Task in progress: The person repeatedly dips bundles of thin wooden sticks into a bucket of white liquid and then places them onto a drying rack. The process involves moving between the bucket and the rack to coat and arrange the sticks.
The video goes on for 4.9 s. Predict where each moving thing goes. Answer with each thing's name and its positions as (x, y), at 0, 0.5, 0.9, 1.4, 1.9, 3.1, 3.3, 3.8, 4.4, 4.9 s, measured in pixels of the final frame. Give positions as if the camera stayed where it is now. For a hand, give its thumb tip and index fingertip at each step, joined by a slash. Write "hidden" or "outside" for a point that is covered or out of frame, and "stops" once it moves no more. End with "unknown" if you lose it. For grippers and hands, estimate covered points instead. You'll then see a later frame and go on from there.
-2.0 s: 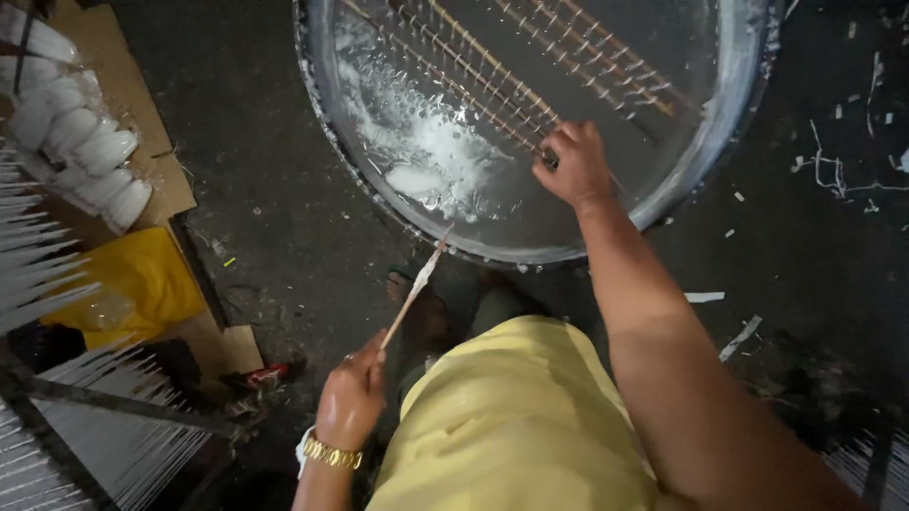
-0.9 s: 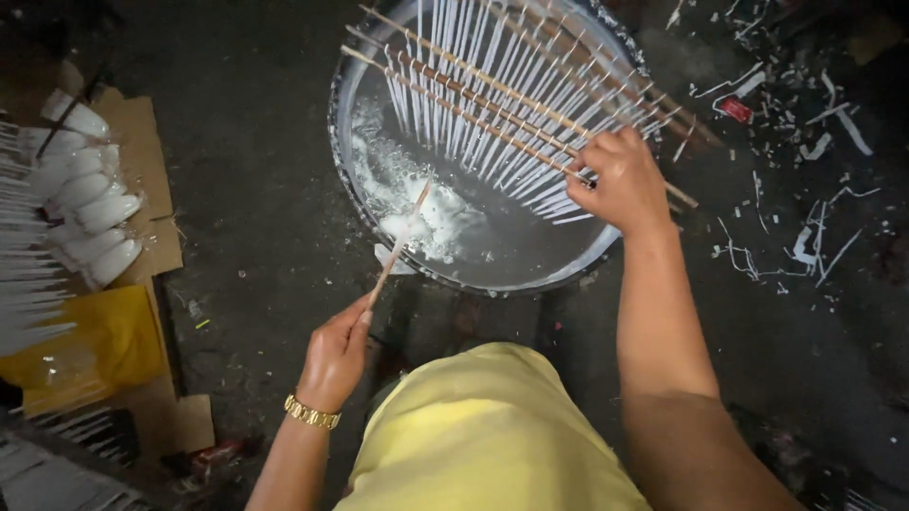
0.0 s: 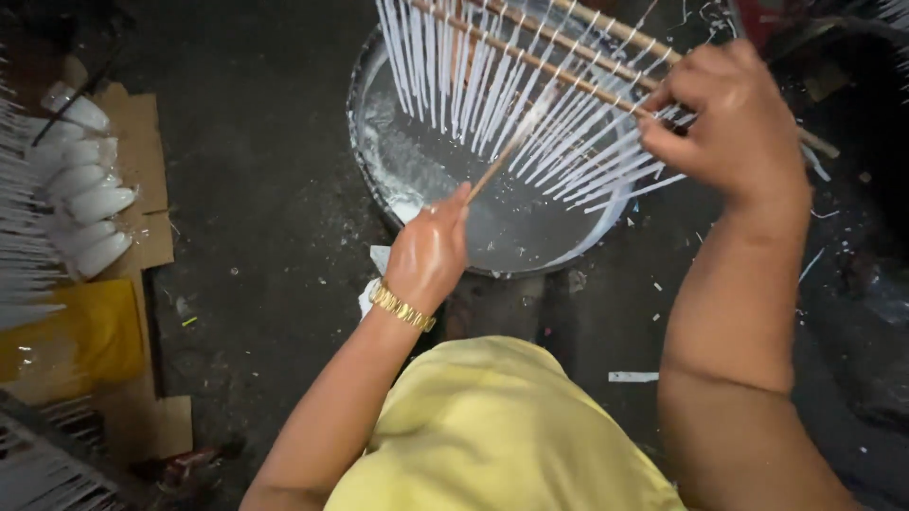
wax-coated wooden stirring stick: (494, 168) (421, 233) (288, 367) outside outside outside outside outside outside outside
bundle of wooden rods with hanging white candles: (604, 54) (536, 106) (324, 161) outside outside outside outside outside outside outside
left hand: (463, 217)/(464, 182) (398, 275)/(400, 254) (280, 415)/(288, 402) outside outside outside outside outside outside outside
right hand: (650, 120)/(655, 110) (594, 148)/(606, 137) (395, 172)/(408, 146) outside outside outside outside outside outside outside

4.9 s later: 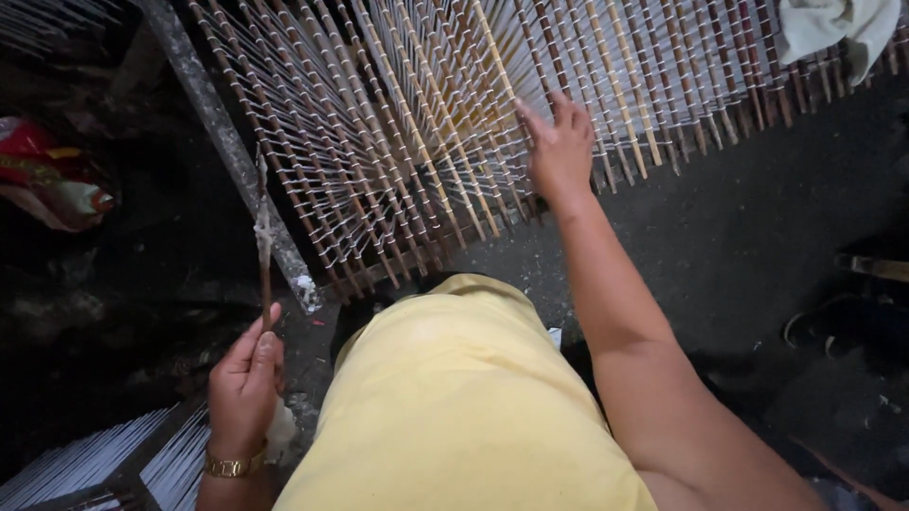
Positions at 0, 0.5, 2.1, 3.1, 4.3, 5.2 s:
wax-coated wooden stirring stick: (266, 277) (276, 275) (404, 278) (418, 456) outside (719, 491)
bundle of wooden rods with hanging white candles: (494, 82) (495, 65) hidden outside outside outside
left hand: (271, 340)/(273, 307) (275, 336)/(279, 305) (331, 303)/(362, 272) (388, 455)/(383, 444) outside (681, 495)/(686, 495)
right hand: (544, 140)/(516, 105) (494, 149)/(499, 145) unknown

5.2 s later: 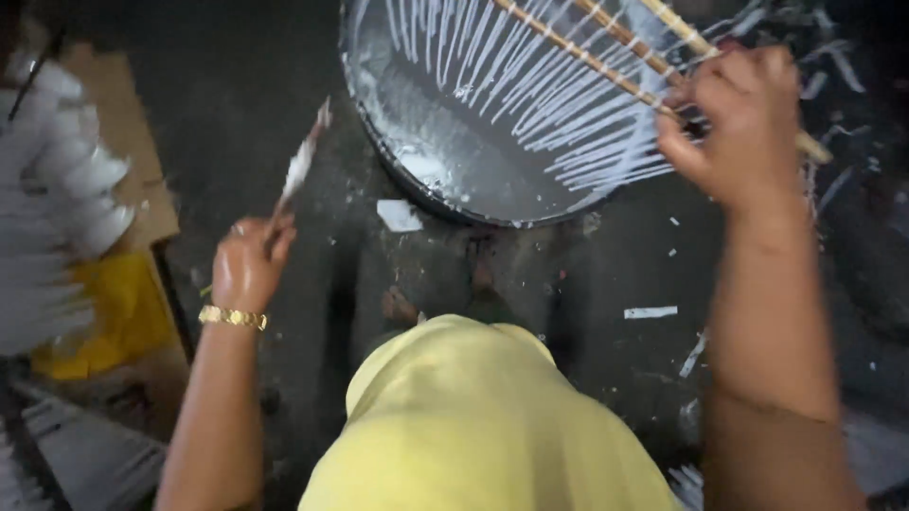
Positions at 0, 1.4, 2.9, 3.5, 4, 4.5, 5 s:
wax-coated wooden stirring stick: (284, 202) (394, 307) (417, 70) (380, 174) (363, 250) (307, 295) (334, 364)
bundle of wooden rods with hanging white candles: (632, 43) (486, 89) outside (483, 65) (481, 92) outside outside
left hand: (290, 248)/(293, 240) (410, 320)/(412, 327) (402, 132)/(395, 91) (375, 215)/(373, 188) (366, 289)/(359, 267) (314, 326)/(312, 319) (339, 395)/(341, 404)
right hand: (664, 127)/(682, 116) (540, 139)/(545, 134) (667, 45)/(673, 37) (547, 129)/(555, 121) (530, 140)/(536, 136) (620, 47)/(626, 44) (650, 19)/(660, 13)

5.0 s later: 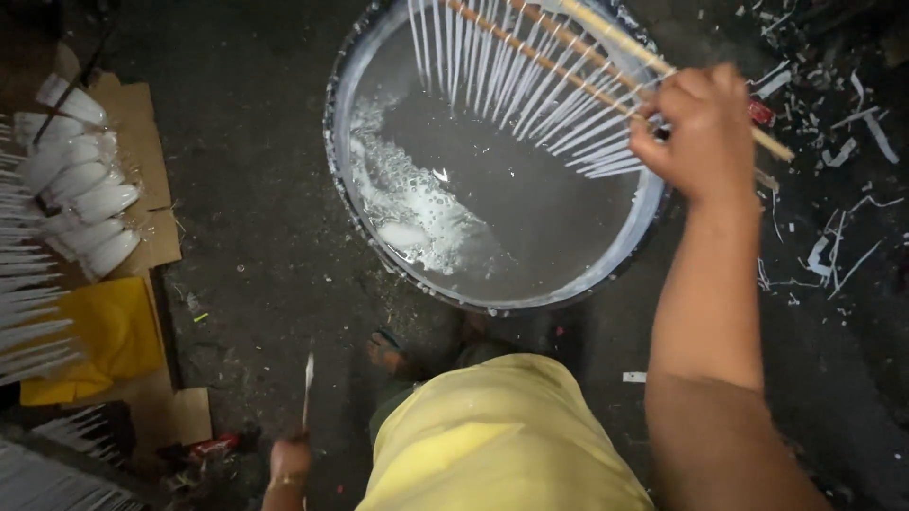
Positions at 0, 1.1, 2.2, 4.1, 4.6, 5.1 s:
wax-coated wooden stirring stick: (305, 405) (328, 376) (294, 427) outside outside outside
bundle of wooden rods with hanging white candles: (596, 57) (486, 143) (564, 74) hidden outside outside
left hand: (305, 439)/(307, 447) (320, 411)/(323, 407) (292, 459)/(302, 464) outside outside outside
right hand: (643, 118)/(654, 112) (537, 206)/(541, 202) (634, 138)/(638, 135) unknown

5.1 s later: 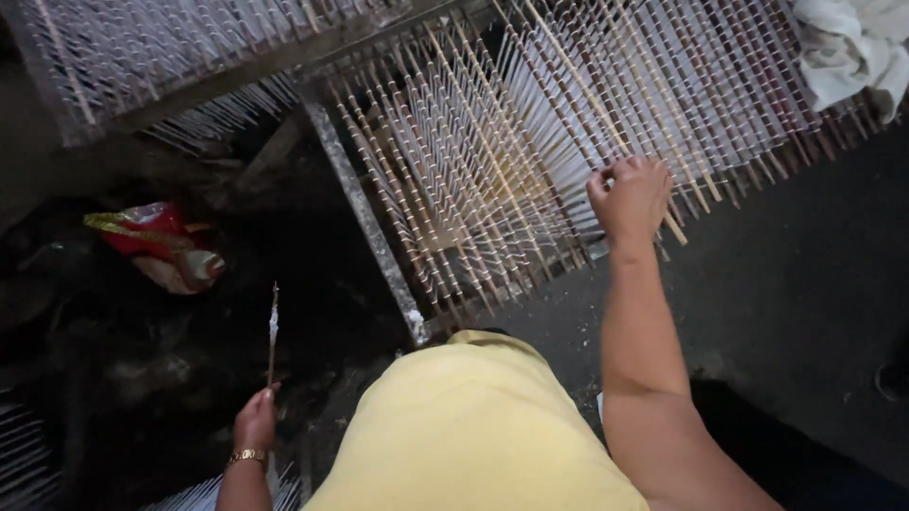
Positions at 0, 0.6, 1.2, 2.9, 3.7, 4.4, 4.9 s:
wax-coated wooden stirring stick: (271, 361) (284, 352) (296, 355) (433, 259) outside outside outside
bundle of wooden rods with hanging white candles: (589, 114) (592, 123) (602, 136) hidden hidden hidden hidden
bundle of wooden rods with hanging white candles: (504, 149) (504, 149) (504, 149) (806, 360) outside outside outside
left hand: (270, 388)/(278, 382) (280, 382)/(289, 379) (294, 387)/(301, 384) (383, 288)/(409, 280) outside outside outside
right hand: (599, 175)/(607, 176) (581, 177)/(586, 182) (583, 191)/(578, 184) (805, 405)/(819, 381) outside outside outside

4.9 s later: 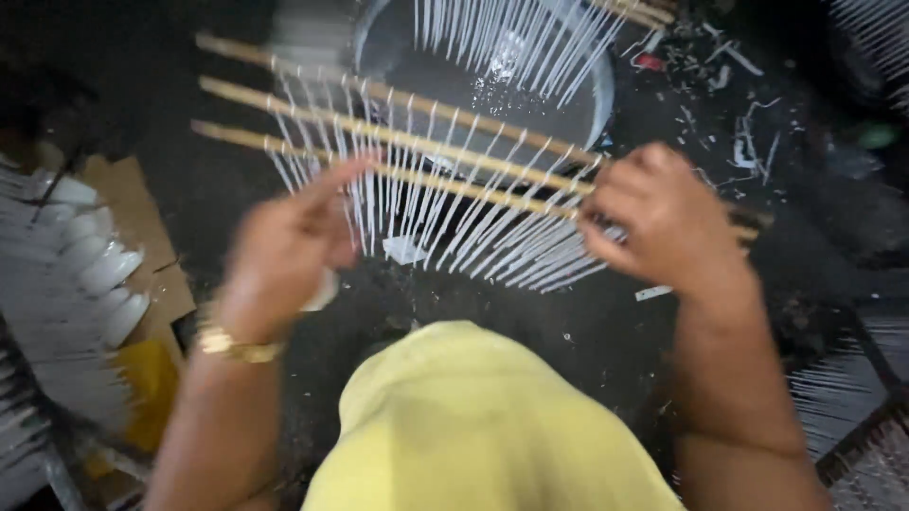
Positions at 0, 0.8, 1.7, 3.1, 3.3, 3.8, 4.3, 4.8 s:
wax-coated wooden stirring stick: (313, 149) (277, 341) (355, 313) (348, 334) (374, 362) (372, 345) (386, 355) (386, 391)
bundle of wooden rods with hanging white candles: (469, 153) outside (485, 19) (506, 6) outside outside (478, 68) (465, 96)
left hand: (326, 200)/(347, 157) (287, 375)/(289, 369) (376, 329)/(377, 349) (354, 344)/(371, 379) (377, 389)/(390, 391) (384, 390)/(380, 391) (400, 402)/(396, 393) (402, 438)/(399, 413)
right hand: (583, 214)/(595, 205) (609, 3)/outside (542, 71)/(549, 64) (566, 56)/(569, 51) (579, 39)/(582, 34) (593, 17)/(598, 13) (533, 111)/(536, 104) (521, 141)/(525, 133)

